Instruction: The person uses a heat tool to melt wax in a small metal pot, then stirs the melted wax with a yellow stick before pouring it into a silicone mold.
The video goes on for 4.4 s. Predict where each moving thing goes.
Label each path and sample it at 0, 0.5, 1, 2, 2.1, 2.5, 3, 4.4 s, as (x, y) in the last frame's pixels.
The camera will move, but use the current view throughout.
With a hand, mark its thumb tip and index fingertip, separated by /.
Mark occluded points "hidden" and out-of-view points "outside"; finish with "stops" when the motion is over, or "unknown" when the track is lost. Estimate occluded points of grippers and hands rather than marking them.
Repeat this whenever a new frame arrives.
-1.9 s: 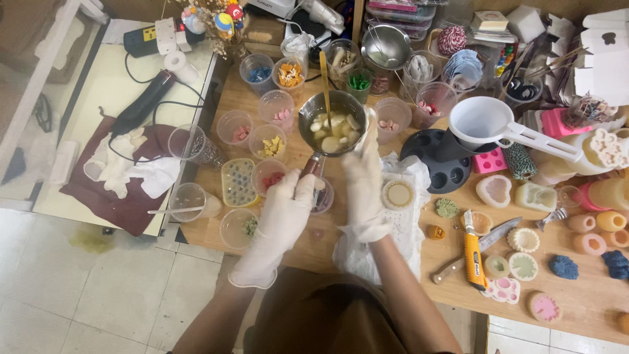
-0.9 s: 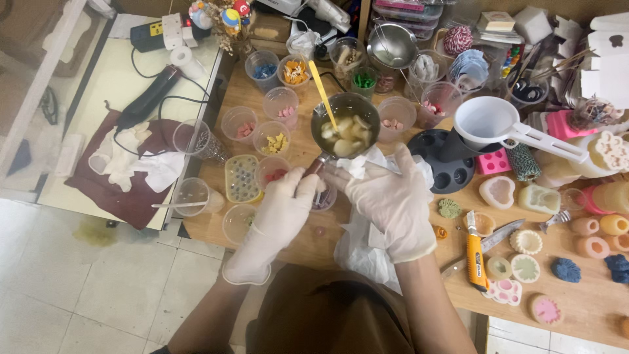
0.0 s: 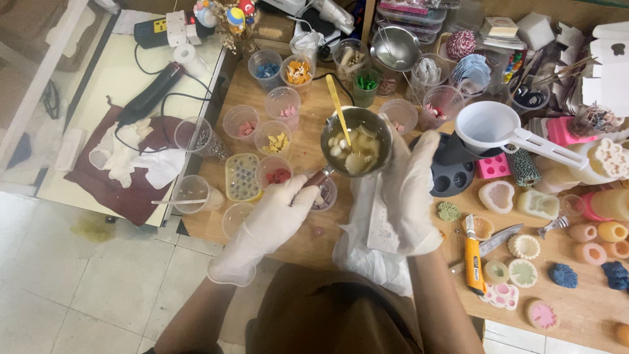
small metal pot with wooden handle: (355, 142) (375, 171) (351, 131) (368, 140) (362, 133) (361, 137) (348, 125) (348, 132)
crumpled white tissue: (386, 128) (369, 151) (354, 172) (337, 128) (346, 135) (387, 165) (368, 159) (367, 167)
left hand: (313, 191)/(316, 186) (321, 207)/(324, 213) (308, 174)/(311, 179) (311, 174)/(313, 182) (314, 169)/(309, 169) (308, 173)/(310, 179) (299, 165)/(302, 175) (302, 165)/(297, 166)
right hand: (436, 134)/(375, 117) (406, 89)/(345, 115) (410, 147)/(357, 134) (390, 132)/(337, 123) (394, 146)/(356, 128) (451, 128)/(376, 117) (416, 139)/(363, 122) (383, 147)/(354, 142)

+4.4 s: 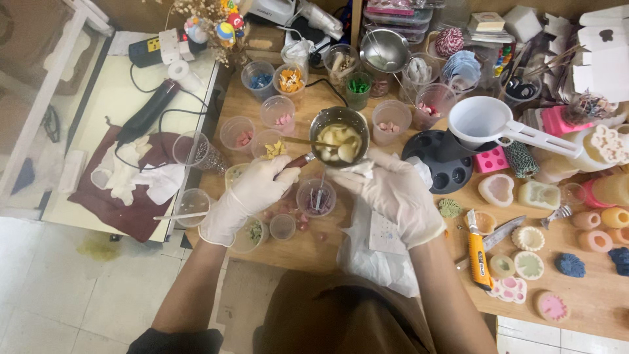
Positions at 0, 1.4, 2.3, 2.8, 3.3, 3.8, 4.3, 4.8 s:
small metal pot with wooden handle: (339, 137) (355, 148) (348, 147) (349, 147) (348, 143) (344, 129) (339, 112) (346, 124)
crumpled white tissue: (360, 170) hidden hidden (318, 136) (340, 150) (361, 164) (475, 187) (489, 197)
left hand: (295, 173)/(291, 173) (304, 172)/(306, 180) (299, 176)/(298, 183) (297, 178)/(299, 183) (298, 173)/(298, 181) (299, 157)/(300, 164) (307, 126)/(306, 137) (317, 135)/(315, 146)
right hand: (374, 149)/(345, 146) (399, 82)/(335, 120) (413, 108)/(354, 114) (363, 132)/(326, 127) (414, 126)/(361, 122) (373, 145)/(355, 138) (487, 197)/(484, 171) (500, 209)/(496, 181)

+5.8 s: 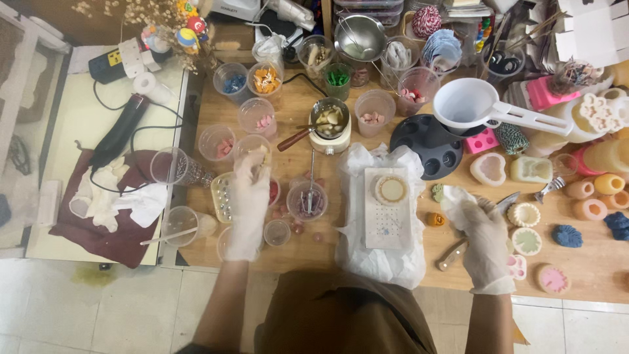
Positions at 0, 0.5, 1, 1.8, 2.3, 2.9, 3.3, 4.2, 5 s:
crumpled white tissue: (456, 204) (426, 219) (431, 229) (439, 247) stops
round fluted silicone mold filled with wax: (391, 189) (391, 189) (391, 189) (393, 193) (395, 191) (398, 192) (406, 193) (524, 219) outside
left hand: (267, 168)/(264, 151) (329, 189)/(331, 173) (385, 221)/(371, 167) (388, 214)/(376, 175) (386, 207)/(380, 179) (390, 210)/(384, 179) (394, 213)/(393, 179) (498, 233)/(509, 200) (604, 290)/(628, 259)
right hand: (467, 198)/(461, 195) (422, 226)/(436, 210) (393, 215)/(421, 172) (392, 211)/(401, 179) (397, 208)/(408, 177) (399, 212)/(411, 176) (405, 212)/(422, 176) (520, 237)/(538, 211) (628, 301)/outside

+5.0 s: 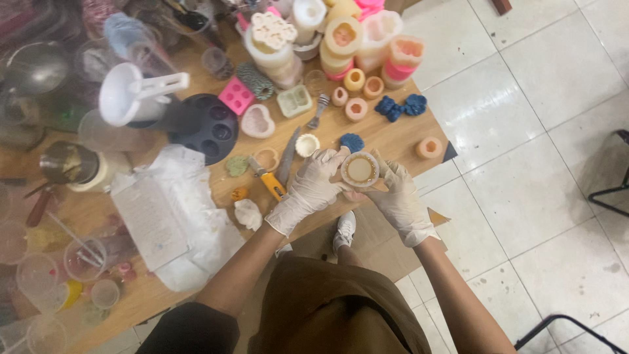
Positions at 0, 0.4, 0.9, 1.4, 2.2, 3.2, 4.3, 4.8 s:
round fluted silicone mold filled with wax: (360, 170) (366, 163) (363, 166) (360, 166) (362, 158) stops
left hand: (350, 189)/(348, 151) (351, 176)/(354, 145) (351, 182)/(351, 149) (349, 182)/(349, 151) (351, 176)/(349, 148) (312, 195)/(298, 163) (84, 323)/(59, 309) outside/(18, 341)
right hand: (359, 191)/(374, 149) (370, 180)/(381, 148) (368, 186)/(375, 148) (364, 181)/(373, 148) (364, 170)/(371, 147) (366, 201)/(364, 191) (278, 194)/(299, 175) (291, 172)/(315, 149)

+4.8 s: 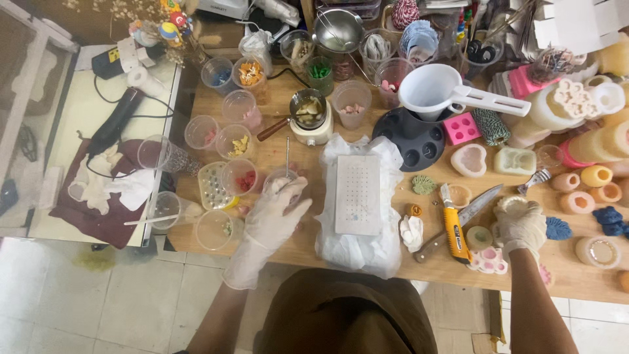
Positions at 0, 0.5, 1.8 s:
left hand: (307, 203)/(303, 182) (333, 203)/(328, 184) (281, 137)/(274, 125)
right hand: (495, 207)/(529, 204) (489, 205)/(525, 200) (315, 156)/(315, 153)

